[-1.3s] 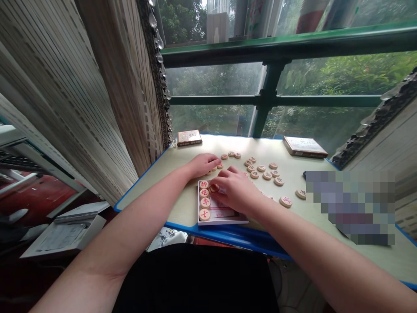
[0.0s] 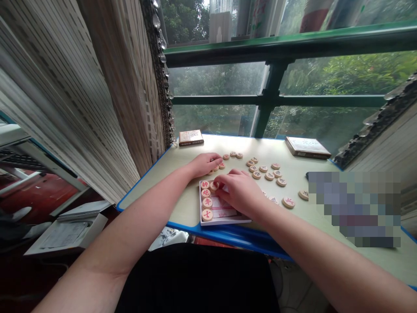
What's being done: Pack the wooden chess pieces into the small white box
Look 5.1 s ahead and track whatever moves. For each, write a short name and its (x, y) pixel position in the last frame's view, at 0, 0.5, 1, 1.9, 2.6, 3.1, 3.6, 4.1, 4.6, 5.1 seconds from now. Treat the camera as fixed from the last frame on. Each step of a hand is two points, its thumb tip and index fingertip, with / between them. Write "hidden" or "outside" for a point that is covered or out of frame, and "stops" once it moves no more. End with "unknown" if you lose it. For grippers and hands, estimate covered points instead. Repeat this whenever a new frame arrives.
wooden chess piece with red character: hidden (246, 176) (246, 175) (244, 169) (223, 191) (221, 198) (216, 196) stops
right hand: (216, 188)/(215, 186) (252, 164)/(247, 164) (245, 173)/(245, 174) (241, 168)/(242, 168) (221, 193)/(223, 192) (225, 199)/(226, 200) (217, 199)/(222, 197) (218, 197)/(217, 197) (221, 195)/(218, 196) (255, 167)/(254, 170)

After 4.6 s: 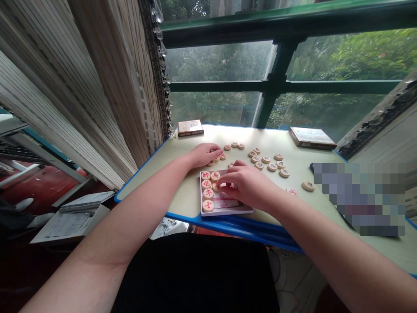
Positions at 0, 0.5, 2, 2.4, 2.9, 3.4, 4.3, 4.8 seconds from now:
wooden chess piece with red character: (278, 157) hidden hidden (272, 158) (270, 158) (254, 154) (220, 181) (217, 185)
right hand: (222, 186)/(220, 187) (258, 158)/(256, 161) (272, 157)/(273, 154) (268, 156)/(271, 156) (265, 155)/(271, 156) (252, 151)/(252, 149) (220, 187)/(218, 182) (217, 189)/(220, 187)

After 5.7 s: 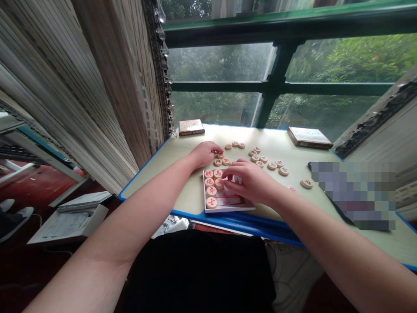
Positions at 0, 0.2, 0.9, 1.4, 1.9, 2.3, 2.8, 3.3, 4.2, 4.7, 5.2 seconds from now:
wooden chess piece with red character: (226, 162) (226, 162) (226, 162) (226, 162) (227, 161) (234, 160) (241, 159) (226, 186) (229, 198) (225, 198) (224, 197)
left hand: (212, 152)/(223, 152) (212, 152)/(222, 154) (220, 151)/(225, 149) stops
right hand: (224, 181)/(222, 180) (223, 179)/(218, 177) (222, 176)/(218, 176) (232, 157)/(230, 161) (225, 160)/(224, 165) (230, 158)/(231, 164) (241, 159)/(240, 155) (228, 191)/(223, 185) (232, 199)/(233, 198) (226, 192)/(231, 193) (220, 188)/(222, 183)

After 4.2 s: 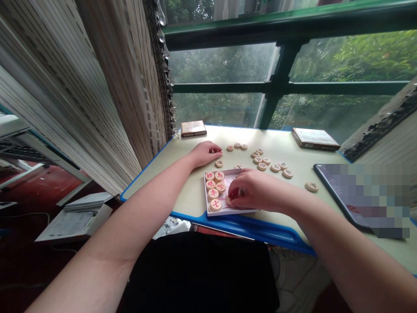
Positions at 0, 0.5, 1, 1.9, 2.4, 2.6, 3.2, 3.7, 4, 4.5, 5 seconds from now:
wooden chess piece with red character: (230, 201) (227, 201) (226, 200) (225, 199) (222, 199) stops
wooden chess piece with red character: (219, 154) (219, 155) (219, 154) (218, 154) (219, 154) (218, 154) (218, 154) (222, 149) (223, 161) (223, 168) (226, 171)
left hand: (222, 155)/(222, 152) (222, 155)/(222, 152) (222, 154)/(222, 151) (222, 155)/(222, 151) (222, 155)/(222, 151) (221, 155)/(222, 151) (221, 155)/(221, 151) (225, 153)/(225, 148) (224, 167)/(227, 161) (224, 172)/(222, 164) (225, 173)/(228, 170)
right hand: (234, 202)/(234, 201) (227, 195)/(232, 196) (221, 190)/(224, 185) (220, 189)/(223, 185) (217, 206)/(219, 206) (220, 202)/(221, 202) (225, 199)/(227, 201) (237, 188)/(230, 192) (236, 170)/(232, 162) (229, 174)/(226, 172) (228, 174)/(227, 174)

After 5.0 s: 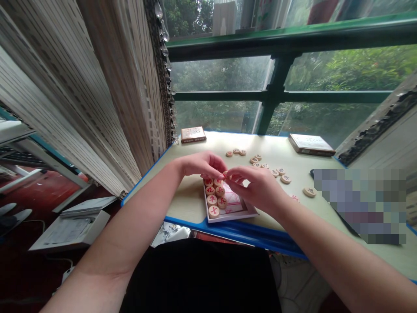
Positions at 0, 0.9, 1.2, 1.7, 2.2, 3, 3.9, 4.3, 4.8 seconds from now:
wooden chess piece with red character: (225, 177) (227, 196) (226, 201) (226, 200) (223, 200) stops
left hand: (224, 180)/(227, 176) (219, 149)/(224, 155) (218, 147)/(220, 154) (222, 153)/(222, 159) (221, 157)/(223, 161) (222, 157)/(222, 157) (221, 174)/(223, 168) (220, 178)/(223, 171) (220, 178)/(223, 171)
right hand: (228, 181)/(226, 180) (228, 199)/(225, 193) (227, 207)/(227, 202) (224, 207)/(224, 204) (226, 205)/(229, 201) (225, 204)/(235, 203) (228, 195)/(235, 198) stops

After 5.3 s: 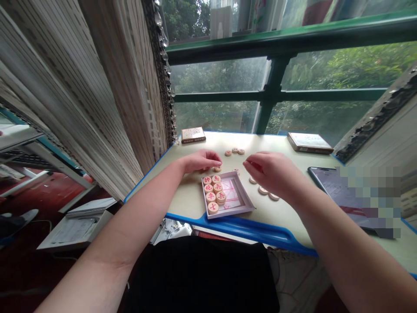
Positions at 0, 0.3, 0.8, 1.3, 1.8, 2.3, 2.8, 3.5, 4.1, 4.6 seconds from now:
wooden chess piece with red character: (289, 194) (289, 194) (292, 195) (290, 191) (234, 202) (233, 203) (230, 205) (224, 206) (222, 207) (221, 207)
left hand: (223, 165)/(220, 165) (224, 160)/(219, 160) (229, 160)/(229, 162) (228, 157)/(226, 161) (227, 159)/(225, 160) (228, 161)/(226, 163) stops
right hand: (245, 163)/(251, 174) (275, 157)/(272, 161) (290, 194)/(287, 189) (287, 194)/(284, 193) (235, 204)/(232, 202) (233, 201)/(235, 202) (238, 203)/(234, 207) (233, 204)/(229, 206) (232, 206)/(230, 205) (229, 207)/(227, 208)

